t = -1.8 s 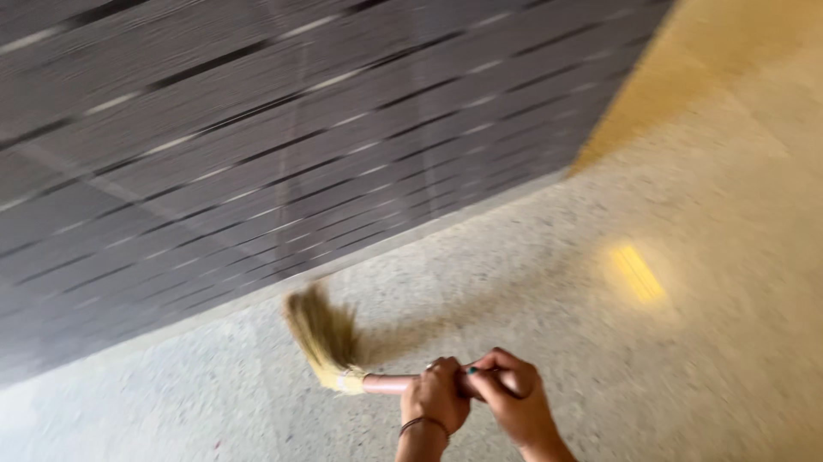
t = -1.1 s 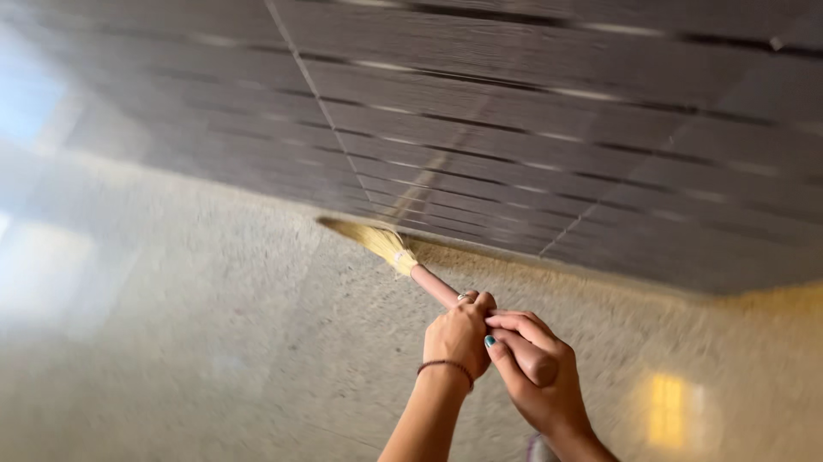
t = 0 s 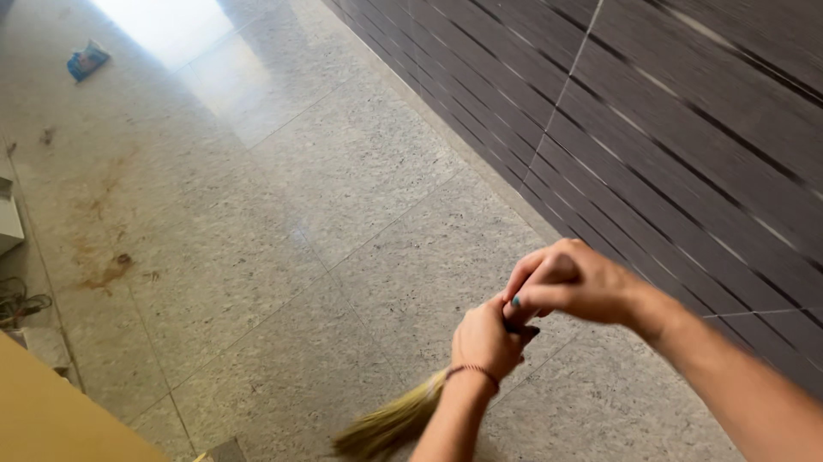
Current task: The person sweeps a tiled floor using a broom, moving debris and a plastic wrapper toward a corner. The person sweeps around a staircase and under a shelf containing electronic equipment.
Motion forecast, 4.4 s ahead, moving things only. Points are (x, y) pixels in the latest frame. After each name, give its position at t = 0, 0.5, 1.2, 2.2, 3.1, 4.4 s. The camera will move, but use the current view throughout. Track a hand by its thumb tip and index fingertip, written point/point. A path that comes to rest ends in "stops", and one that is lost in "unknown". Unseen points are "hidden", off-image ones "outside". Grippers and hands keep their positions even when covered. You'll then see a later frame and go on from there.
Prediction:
grass broom with pinkish-brown handle: (444, 382) (411, 214) (449, 253) (375, 355) (410, 182) (315, 145)
left hand: (533, 329)/(521, 301) (477, 228)/(474, 220) (526, 227)/(522, 230) (380, 345)/(374, 350) (473, 209)/(484, 192) (361, 179)/(369, 148)
right hand: (521, 299)/(510, 306) (493, 264)/(479, 244) (539, 250)/(525, 246) (376, 348)/(370, 348) (449, 180)/(458, 186) (359, 132)/(359, 140)

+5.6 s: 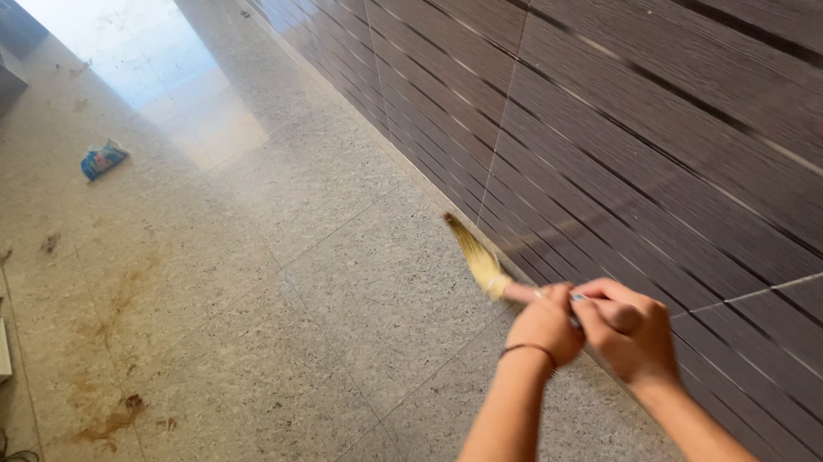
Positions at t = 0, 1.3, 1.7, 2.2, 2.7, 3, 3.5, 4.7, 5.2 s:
grass broom with pinkish-brown handle: (518, 293) (435, 105) (607, 228) (167, 41) (155, 150) (319, 86) (258, 111) (316, 53) (238, 140)
left hand: (582, 320)/(572, 287) (397, 25)/(401, 29) outside unknown
right hand: (583, 299)/(576, 297) (454, 180)/(473, 108) (655, 284)/(683, 286) (288, 52)/(259, 16) (270, 218)/(264, 194) (409, 112)/(383, 104) (365, 160)/(351, 150) (293, 134)/(302, 136) (229, 207)/(231, 201)

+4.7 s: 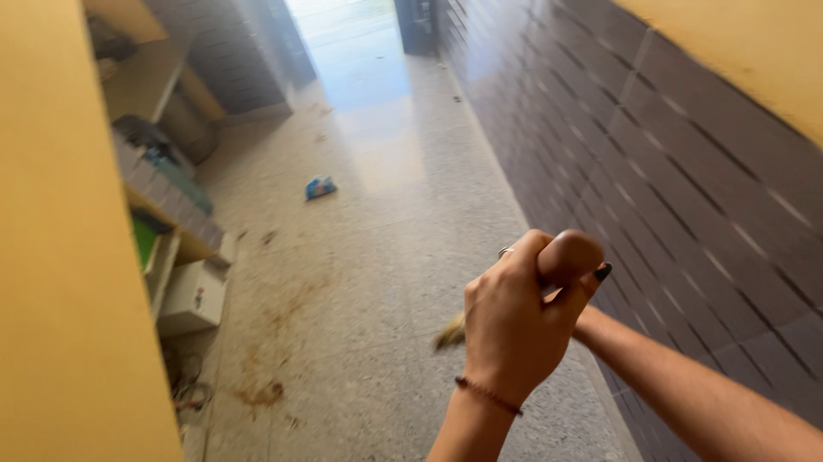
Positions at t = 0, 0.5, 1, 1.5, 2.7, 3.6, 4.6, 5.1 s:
grass broom with pinkish-brown handle: (556, 267) (461, 314) (422, 382) outside outside (296, 414) (298, 410) outside
left hand: (595, 271)/(562, 276) (494, 341)/(459, 288) (433, 402)/(430, 389) (445, 426)/(440, 416) (362, 459)/(356, 438) (346, 411)/(345, 394) (365, 434)/(363, 412) outside
right hand: (497, 294)/(503, 295) (431, 357)/(432, 348) (433, 328)/(455, 278) (447, 391)/(454, 381) (369, 449)/(381, 445) (352, 402)/(364, 403) (366, 418)/(382, 420) outside

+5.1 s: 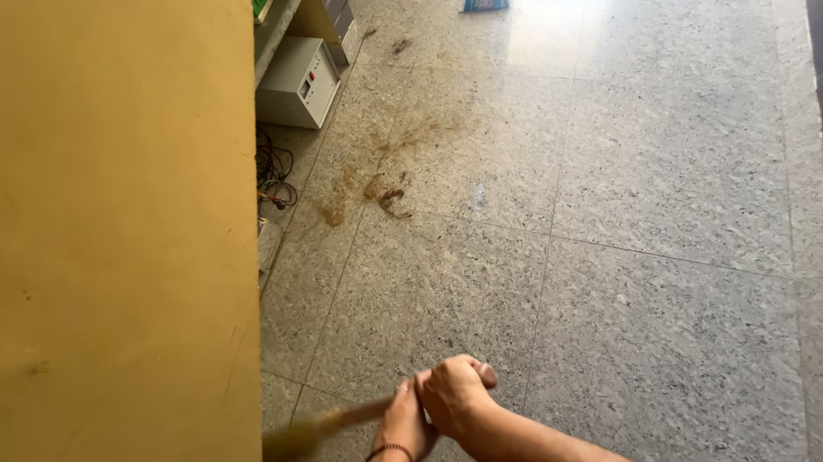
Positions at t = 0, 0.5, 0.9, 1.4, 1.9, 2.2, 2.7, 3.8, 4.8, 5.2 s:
grass broom with pinkish-brown handle: (366, 412) (430, 274) (385, 395) (444, 257) (392, 303) (455, 260) (480, 292) (562, 303) (625, 230) (760, 324)
left hand: (441, 418)/(432, 382) (485, 333)/(504, 296) (471, 356)/(474, 342) (477, 330)/(495, 304) (451, 326)/(456, 306) (480, 330)/(496, 299) (582, 335)/(592, 293) (678, 311)/(670, 283) (724, 295)/(739, 256) (766, 351)/(741, 326)
right hand: (444, 401)/(454, 383) (495, 318)/(513, 328) (485, 364)/(505, 358) (494, 320)/(495, 344) (461, 331)/(472, 343) (494, 303)/(506, 332) (606, 334)/(602, 323) (712, 302)/(731, 290) (764, 282)/(792, 276) (821, 327)/(816, 317)

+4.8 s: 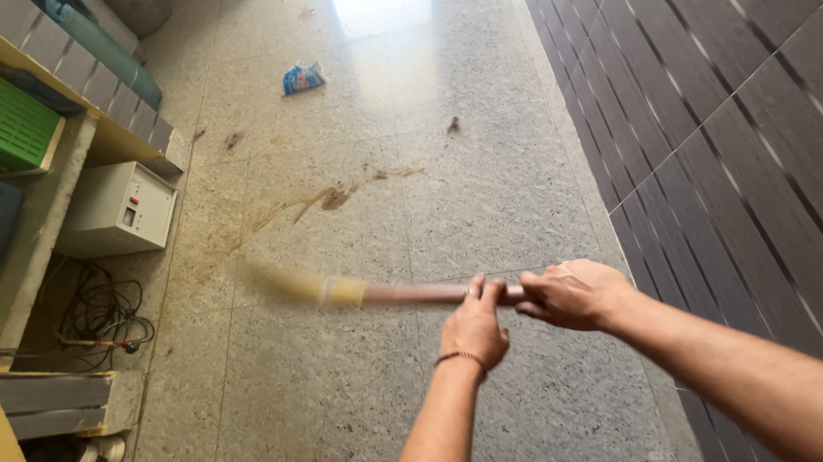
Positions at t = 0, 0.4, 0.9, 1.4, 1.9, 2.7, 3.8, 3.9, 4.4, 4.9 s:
grass broom with pinkish-brown handle: (405, 294) (537, 342) (490, 204) (483, 240) (466, 140) (473, 328) (453, 256) (442, 227) (483, 153) (521, 203)
left hand: (497, 330)/(501, 288) (551, 363)/(533, 342) (571, 258)/(572, 223) (582, 255)/(567, 230) (529, 200)/(528, 182) (475, 349)/(460, 340) (472, 339)/(476, 334) (459, 302)/(459, 298) (521, 233)/(523, 222) (526, 270)/(549, 252)
right hand: (517, 311)/(539, 296) (567, 337)/(565, 327) (587, 242)/(607, 240) (602, 219)/(606, 216) (518, 216)/(540, 187) (486, 303)/(473, 307) (484, 311)/(474, 311) (456, 269)/(451, 280) (530, 212)/(529, 213) (558, 252)/(556, 251)

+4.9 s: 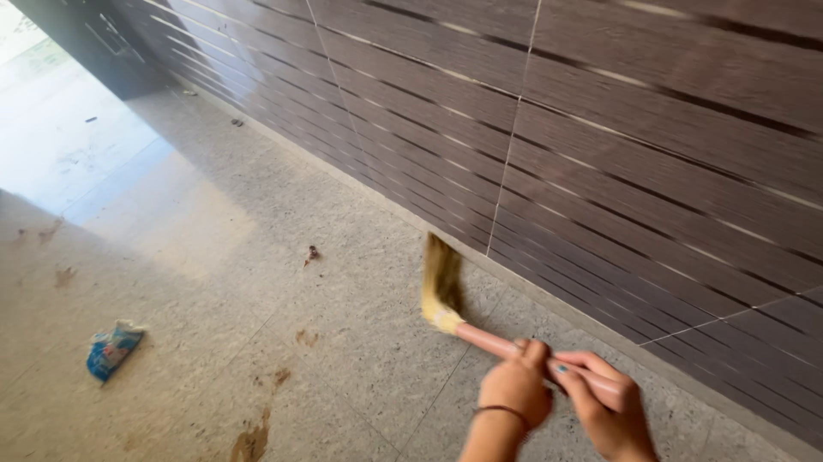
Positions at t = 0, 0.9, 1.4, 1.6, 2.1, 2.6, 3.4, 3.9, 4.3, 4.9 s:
grass broom with pinkish-brown handle: (482, 339) (519, 325) outside outside outside outside outside outside hidden outside
left hand: (539, 388)/(537, 354) (617, 378)/(612, 361) outside outside outside outside outside outside unknown
right hand: (564, 368)/(554, 361) (679, 377)/(655, 387) outside unknown

